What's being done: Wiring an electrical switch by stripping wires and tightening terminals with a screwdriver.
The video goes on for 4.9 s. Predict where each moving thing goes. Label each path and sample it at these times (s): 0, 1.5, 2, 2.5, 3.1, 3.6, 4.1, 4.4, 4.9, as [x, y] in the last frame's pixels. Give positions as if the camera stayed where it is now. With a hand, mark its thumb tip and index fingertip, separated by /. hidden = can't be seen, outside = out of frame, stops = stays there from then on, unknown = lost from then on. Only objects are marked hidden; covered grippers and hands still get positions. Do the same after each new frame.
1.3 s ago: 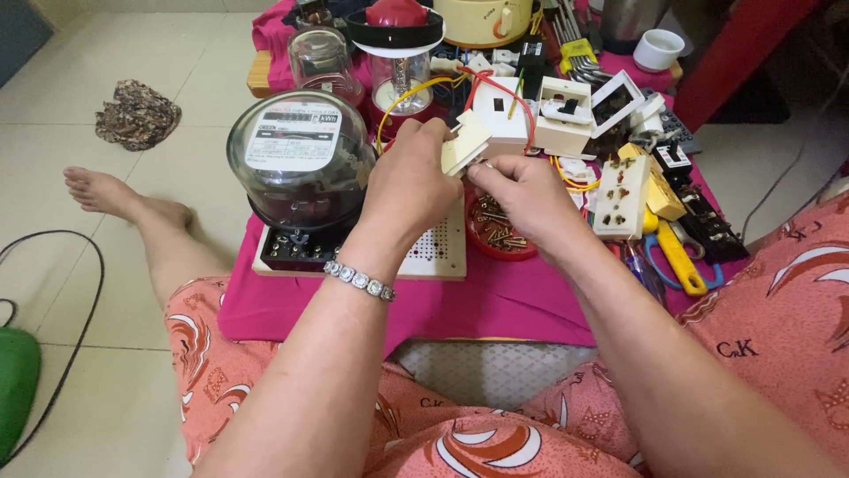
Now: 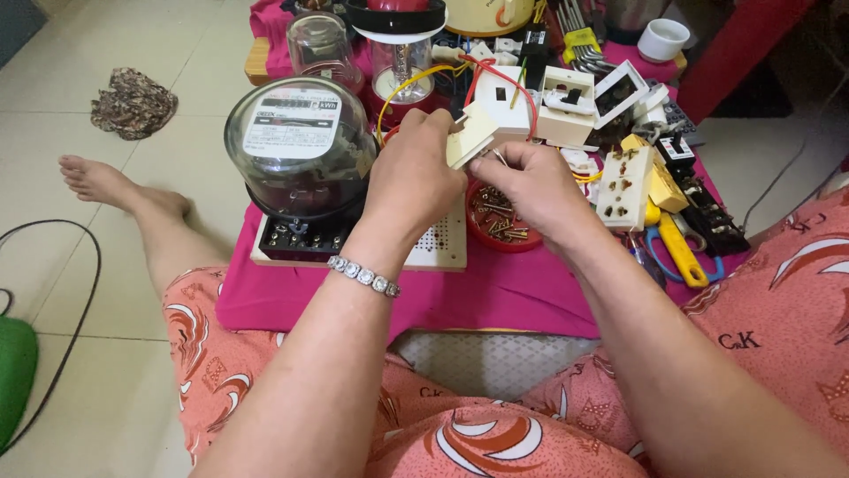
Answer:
cream plastic switch box: [470, 137] [466, 134] [466, 134] [439, 133] [460, 123] [484, 119] [496, 195] [496, 195] [474, 153]
red-handled screwdriver: [501, 159] [489, 153] [517, 150] [521, 179] [575, 222] [559, 234] [561, 220] [562, 215] [603, 188]
left hand: [449, 182]/[450, 140] [451, 184]/[448, 133] [454, 181]/[448, 130] [444, 157]/[411, 116] [439, 125]/[402, 108] [481, 167]/[417, 111] [500, 176]/[481, 137] [501, 179]/[485, 151] [472, 162]/[458, 130]
right hand: [473, 171]/[477, 180] [478, 168]/[476, 182] [495, 159]/[495, 158] [508, 197]/[519, 207] [540, 160]/[525, 171] [556, 114]/[540, 132] [520, 135]/[526, 142] [520, 136]/[523, 141] [672, 54]/[620, 73]

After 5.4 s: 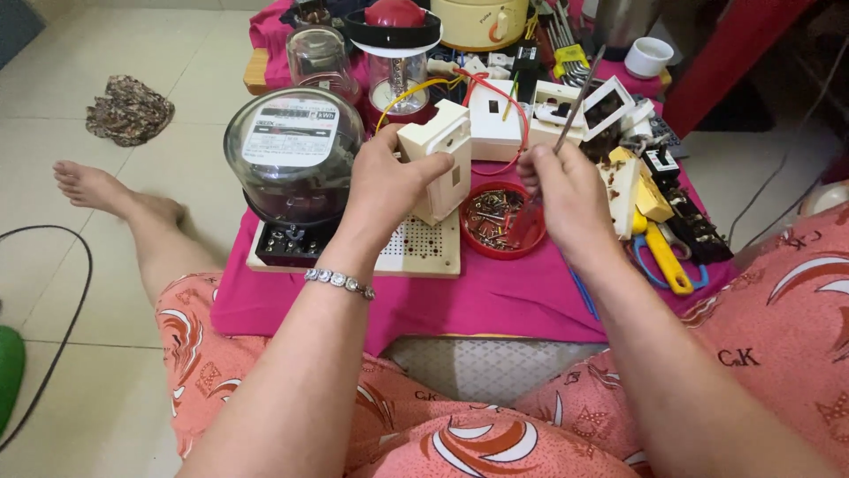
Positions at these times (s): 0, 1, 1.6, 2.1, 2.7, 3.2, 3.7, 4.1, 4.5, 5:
cream plastic switch box: [439, 159] [443, 151] [447, 150] [450, 150] [448, 144] [444, 138] stops
red-handled screwdriver: [557, 146] [538, 184] [533, 211] [526, 215] [529, 209] [542, 208] [529, 213] [524, 218] [524, 211] [517, 225]
left hand: [449, 162]/[423, 136] [436, 147]/[428, 117] [439, 143]/[432, 115] [445, 153]/[438, 120] [459, 161]/[431, 100] [453, 151]/[423, 76] [449, 155]/[421, 93] [449, 159]/[422, 92] [449, 162]/[423, 100] [449, 166]/[423, 102]
right hand: [535, 149]/[521, 164] [537, 212]/[532, 164] [550, 248]/[539, 209] [554, 239]/[524, 213] [550, 230]/[523, 204] [571, 210]/[539, 196] [532, 239]/[523, 189] [558, 235]/[519, 204] [536, 249]/[525, 201] [543, 235]/[517, 279]

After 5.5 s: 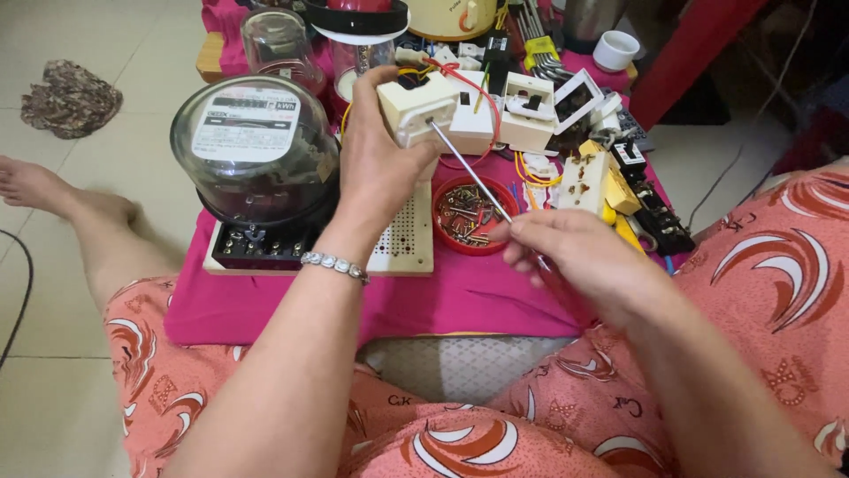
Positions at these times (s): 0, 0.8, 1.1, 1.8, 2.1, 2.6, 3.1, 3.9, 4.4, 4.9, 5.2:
cream plastic switch box: [421, 117] [422, 99] [418, 121] [414, 133] [419, 133] [424, 135] [427, 136] [429, 136] [431, 136] [433, 138] [438, 139]
red-handled screwdriver: [505, 216] [488, 203] [481, 201] [481, 185] [481, 184] [478, 180] [470, 173] [464, 171] stops
left hand: [434, 151]/[392, 73] [424, 135]/[404, 89] [430, 143]/[399, 119] [423, 158]/[399, 124] [424, 162]/[402, 128] [421, 171]/[408, 132] [424, 173]/[413, 129] [425, 172]/[414, 130] [426, 175]/[415, 130] [425, 178]/[418, 135] [427, 181]/[424, 139]
right hand: [516, 229]/[492, 240] [493, 224]/[488, 215] [486, 214]/[473, 210] [495, 196]/[480, 196] [492, 192]/[480, 198] [485, 194]/[481, 187] [484, 182]/[471, 191] [474, 183]/[465, 190] [474, 187]/[469, 181] [473, 181]/[464, 191] [476, 182]/[467, 184]

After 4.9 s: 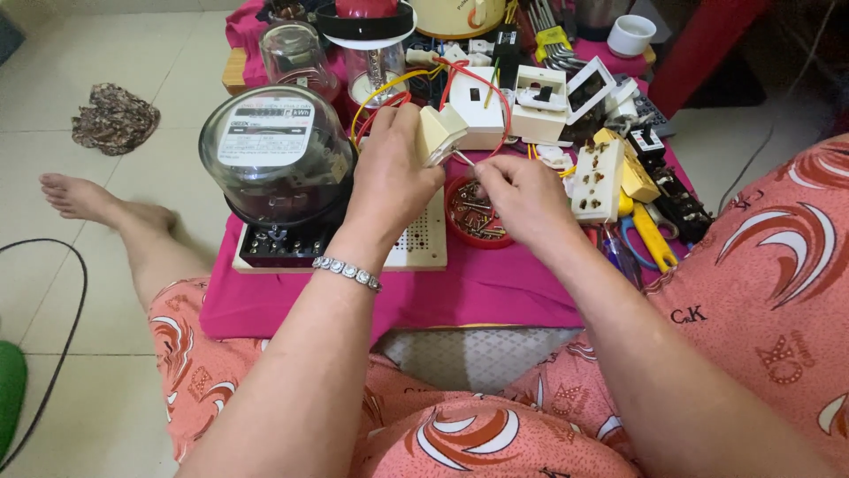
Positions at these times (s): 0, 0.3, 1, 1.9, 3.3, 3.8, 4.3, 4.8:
right hand: [480, 174]/[473, 185] [483, 175]/[475, 178] [480, 177]/[475, 177] [480, 166]/[466, 179] [472, 178]/[463, 176] stops

